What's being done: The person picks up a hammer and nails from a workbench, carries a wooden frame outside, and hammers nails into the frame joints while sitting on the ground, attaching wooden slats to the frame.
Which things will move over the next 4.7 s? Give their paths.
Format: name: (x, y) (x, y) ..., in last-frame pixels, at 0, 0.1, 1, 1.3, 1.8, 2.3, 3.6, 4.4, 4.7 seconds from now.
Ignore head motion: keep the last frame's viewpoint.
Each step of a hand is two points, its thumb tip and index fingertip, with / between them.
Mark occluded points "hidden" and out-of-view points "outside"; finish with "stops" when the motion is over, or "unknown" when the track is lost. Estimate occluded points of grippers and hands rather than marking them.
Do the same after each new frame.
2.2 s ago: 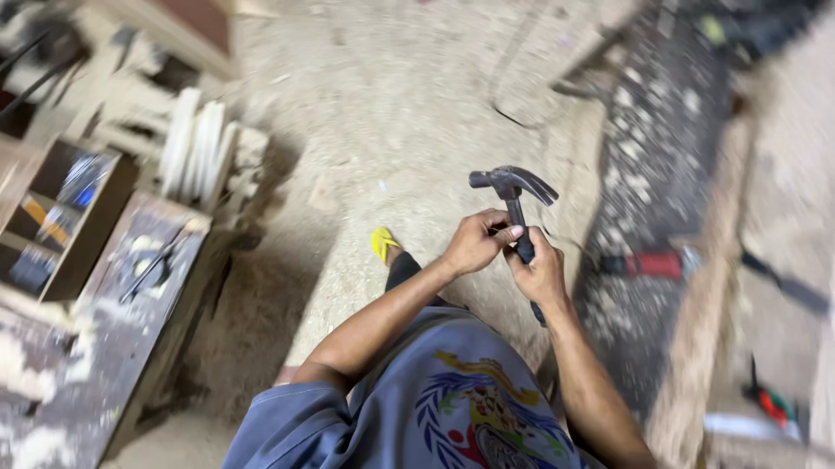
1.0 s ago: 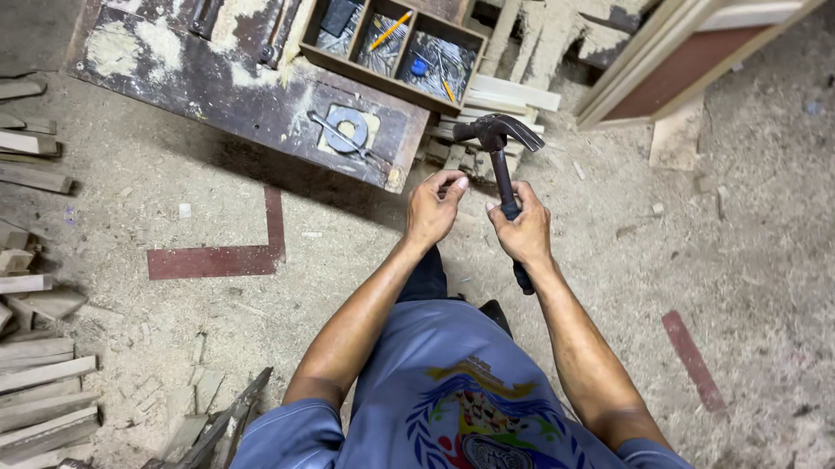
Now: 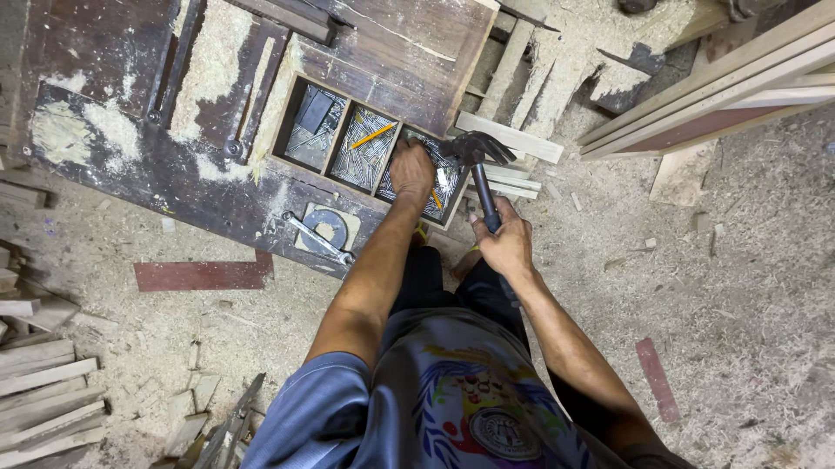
black claw hammer: (485, 198) (485, 197) (473, 193) (454, 189) (474, 180) (450, 184) (495, 197) outside outside
small bunch of nails: hidden hidden hidden hidden hidden hidden (440, 176) outside outside
left hand: (419, 144)/(415, 137) (417, 145)/(415, 138) (358, 138)/(367, 123) (364, 135)/(375, 144) (378, 158)/(377, 158) (326, 132)/(321, 122) (441, 175)/(437, 154) outside outside
right hand: (474, 217)/(486, 206) (475, 217)/(486, 206) (460, 215)/(470, 203) (446, 213)/(454, 202) (460, 199)/(469, 194) (438, 206)/(448, 201) (462, 214)/(468, 208) outside outside

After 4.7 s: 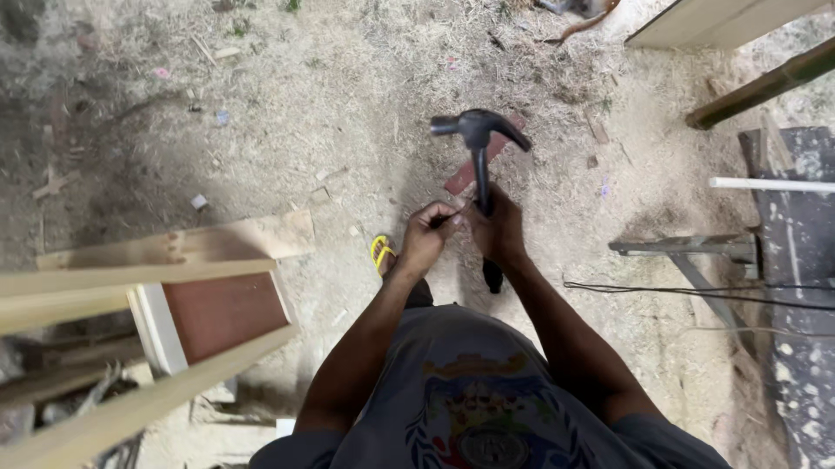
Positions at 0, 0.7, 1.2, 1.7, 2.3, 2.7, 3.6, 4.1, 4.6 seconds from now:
black claw hammer: (481, 180) outside outside outside outside outside hidden hidden outside
small bunch of nails: (450, 216) outside outside outside outside outside hidden hidden hidden
left hand: (461, 217)/(462, 217) outside outside outside outside outside outside outside outside
right hand: (465, 203)/(475, 203) outside outside outside outside outside unknown

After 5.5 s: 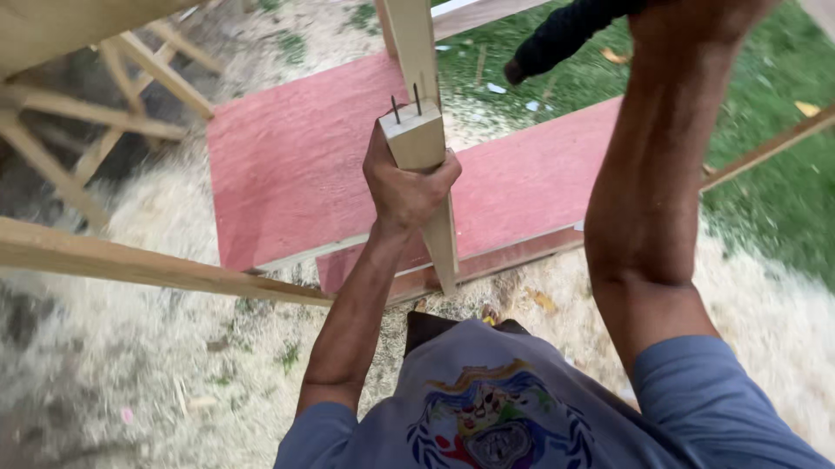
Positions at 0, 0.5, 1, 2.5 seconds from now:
black claw hammer: (594, 13) hidden hidden (135, 34)
long wooden slat with two protruding nails: (429, 195) (453, 240) (405, 273) outside
left hand: (448, 152)/(418, 116) (490, 199)/(478, 161) (430, 234)/(409, 208) outside

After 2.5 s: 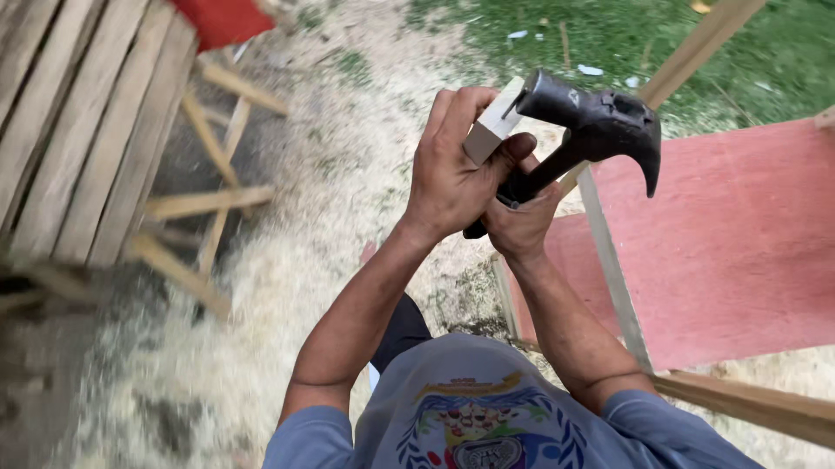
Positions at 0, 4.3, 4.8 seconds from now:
black claw hammer: (558, 163) outside outside
long wooden slat with two protruding nails: (488, 137) outside outside
right hand: (476, 172)/(491, 152) outside outside

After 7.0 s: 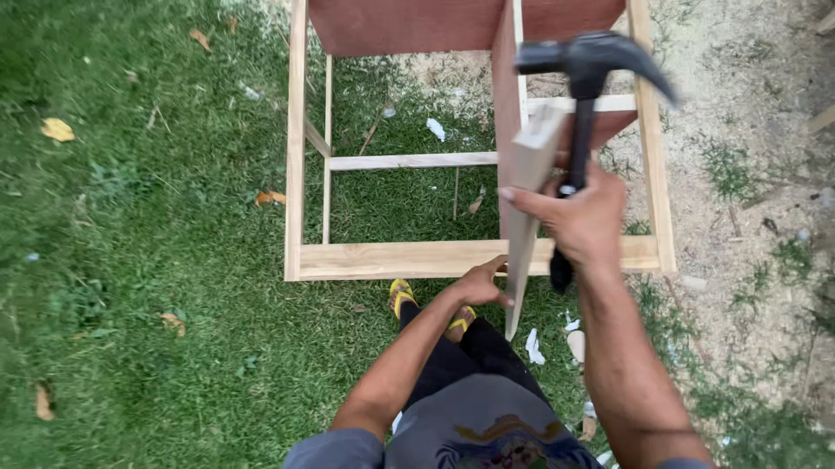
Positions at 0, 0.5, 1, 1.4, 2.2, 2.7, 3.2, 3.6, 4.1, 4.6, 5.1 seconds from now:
black claw hammer: (579, 141) (588, 240) (644, 326) (744, 312) (822, 177) outside outside outside outside outside outside
long wooden slat with two protruding nails: (524, 224) (473, 237) (538, 310) (770, 321) (720, 193) (796, 130) outside outside outside outside outside
left hand: (513, 299)/(512, 256) (506, 273)/(492, 277) (490, 264)/(505, 284) (578, 260)/(599, 275) (814, 170)/(812, 155) outside/(802, 95) outside outside outside outside outside
right hand: (511, 195)/(542, 168) (532, 278)/(556, 243) (593, 360)/(643, 322) (731, 347)/(763, 298) outside/(832, 164) outside outside outside outside outside outside

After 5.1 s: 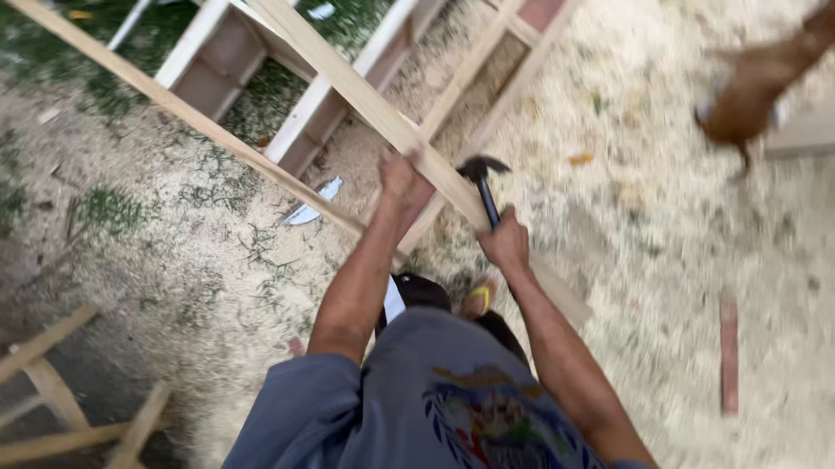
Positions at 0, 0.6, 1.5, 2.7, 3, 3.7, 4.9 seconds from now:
black claw hammer: (489, 208) (520, 163) (496, 75) (380, 78) (375, 85) (359, 84) (359, 85)
long wooden slat with two protruding nails: (404, 137) (412, 110) (392, 30) (302, 36) (322, 55) (305, 57) (304, 55)
left hand: (420, 135)/(405, 130) (456, 116)/(431, 117) (445, 48)/(428, 54) (338, 52)/(330, 57) (338, 58)/(333, 61) (323, 65)/(317, 69) (323, 66)/(320, 68)
right hand: (477, 229)/(502, 213) (511, 193)/(532, 175) (494, 102)/(504, 86) (376, 94)/(387, 91) (373, 98)/(383, 90) (353, 102)/(364, 94) (353, 103)/(364, 94)

